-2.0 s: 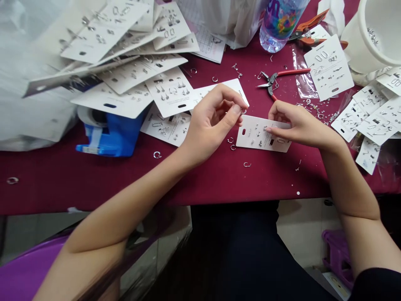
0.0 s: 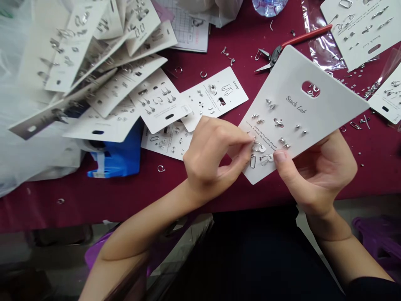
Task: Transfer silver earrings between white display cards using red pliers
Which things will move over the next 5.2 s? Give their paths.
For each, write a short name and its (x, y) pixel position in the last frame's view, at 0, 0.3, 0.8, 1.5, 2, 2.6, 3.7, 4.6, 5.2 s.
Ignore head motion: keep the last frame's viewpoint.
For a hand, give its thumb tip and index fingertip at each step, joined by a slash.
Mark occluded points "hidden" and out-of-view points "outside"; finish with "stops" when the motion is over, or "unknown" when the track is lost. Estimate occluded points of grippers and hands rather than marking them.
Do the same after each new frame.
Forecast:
white Stack Lab earring display card: (294, 113) (296, 114) (300, 117) (247, 115) (263, 122) (252, 136) (262, 158) (259, 147) (260, 143)
left hand: (253, 141)/(256, 150) (251, 140)/(258, 147) (255, 140)/(254, 140) (261, 145)/(258, 143) (262, 154)/(257, 146) (272, 156)/(254, 150) (273, 181)/(273, 165) (276, 164)/(273, 161) (271, 163)/(266, 162)
right hand: (275, 150)/(284, 137) (274, 151)/(282, 144) (269, 160)/(275, 168) (267, 154)/(254, 153) (267, 152)/(281, 143) (268, 151)/(273, 158) (283, 178)/(285, 186) (279, 166)/(277, 173) (273, 164)/(270, 170)

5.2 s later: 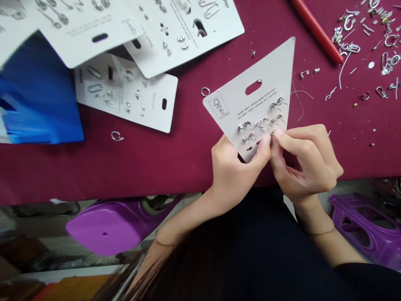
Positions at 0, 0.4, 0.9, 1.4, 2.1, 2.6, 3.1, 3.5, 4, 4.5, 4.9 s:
white Stack Lab earring display card: (257, 105) (258, 103) (259, 102) (261, 100) (265, 100) (265, 98) (266, 99) (265, 99) (267, 99) (283, 85) hidden
left hand: (270, 135)/(263, 133) (268, 133)/(264, 129) (266, 134)/(262, 135) (268, 134)/(264, 132) (269, 132)/(269, 128) (268, 131)/(266, 130) (268, 130)/(267, 127) (273, 125)/(264, 119) (274, 127)/(264, 120) (275, 137)/(291, 121) (314, 177)/(331, 116)
right hand: (272, 136)/(269, 142) (271, 136)/(266, 140) (268, 136)/(264, 143) (269, 136)/(268, 145) (272, 136)/(270, 141) (271, 138)/(268, 143) (271, 139)/(264, 144) (273, 139)/(264, 138) (273, 137)/(267, 149) (257, 164)/(280, 136) (290, 160)/(336, 124)

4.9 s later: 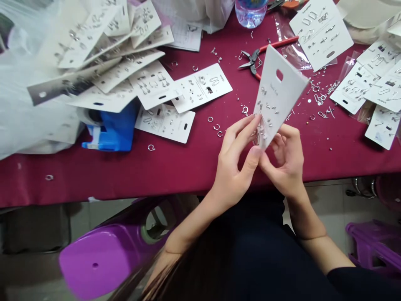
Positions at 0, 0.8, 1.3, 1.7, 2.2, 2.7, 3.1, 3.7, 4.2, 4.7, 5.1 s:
white Stack Lab earring display card: (276, 96) (325, 82) (377, 70) (339, 77) (322, 89) (308, 86) (288, 87) (276, 93) (267, 91) (251, 87) (228, 91)
right hand: (257, 151)/(266, 125) (312, 125)/(329, 105) (347, 117)/(380, 95) (321, 120)/(344, 99) (313, 124)/(323, 105) (300, 130)/(311, 105) (287, 136)/(295, 106) (278, 141)/(285, 111) (272, 127)/(274, 105) (286, 104)/(279, 98) (302, 84)/(299, 84)

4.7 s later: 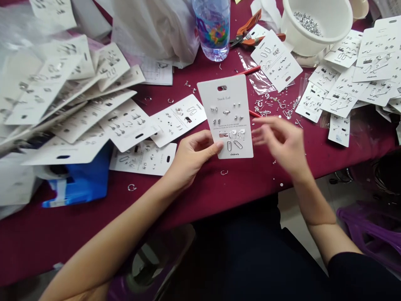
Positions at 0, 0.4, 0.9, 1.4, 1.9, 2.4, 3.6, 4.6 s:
white Stack Lab earring display card: (227, 117) (206, 125) (180, 126) (180, 122) (182, 126) (183, 125) (185, 128) (186, 132)
left hand: (227, 143)/(225, 139) (224, 148)/(218, 145) (211, 146)/(204, 150) (210, 142)/(201, 152) (208, 142)/(203, 153) (208, 144)/(205, 155) (205, 149)/(204, 154) (213, 152)/(206, 156)
right hand: (260, 127)/(253, 122) (271, 102)/(268, 103) (263, 97)/(258, 100) (264, 109)/(263, 113) (265, 111)/(262, 116) (266, 112)/(262, 117) (213, 152)/(217, 154) (213, 154)/(216, 155)

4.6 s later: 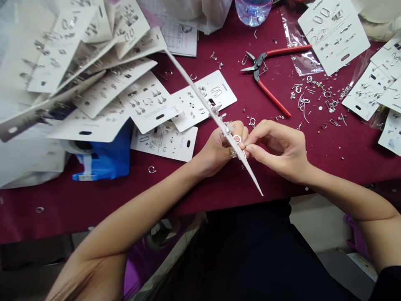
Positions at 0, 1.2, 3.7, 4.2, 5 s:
white Stack Lab earring display card: (216, 120) (215, 100) hidden hidden (217, 128)
left hand: (249, 149)/(233, 149) (241, 135)/(235, 135) unknown
right hand: (245, 150)/(249, 151) (298, 93)/(294, 96) (252, 150)/(256, 153) (252, 150)/(256, 153) (250, 150)/(253, 155)

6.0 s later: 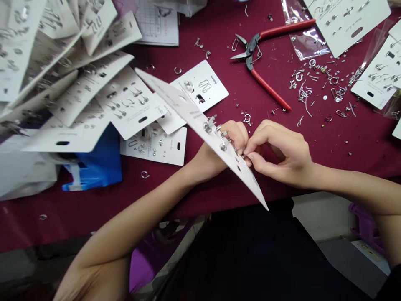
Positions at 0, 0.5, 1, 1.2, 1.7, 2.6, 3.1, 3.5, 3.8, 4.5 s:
white Stack Lab earring display card: (210, 134) (231, 130) (351, 20) (365, 14) (344, 27) (280, 77) (260, 90) (258, 91) (253, 96) (258, 85)
left hand: (237, 158)/(235, 157) (254, 161)/(239, 150) (230, 77)/(221, 68) (201, 55)/(204, 45) (206, 54)/(209, 44) (249, 135)/(253, 135) (260, 140)/(260, 139) (264, 139)/(262, 141) (262, 139)/(259, 140) (256, 138)/(255, 132)
right hand: (248, 152)/(248, 160) (268, 150)/(255, 153) (306, 106)/(307, 73) (320, 84)/(318, 61) (305, 94)/(307, 67) (270, 130)/(263, 106) (254, 148)/(244, 108) (253, 148)/(244, 113) (257, 146)/(243, 119) (258, 142)/(246, 100)

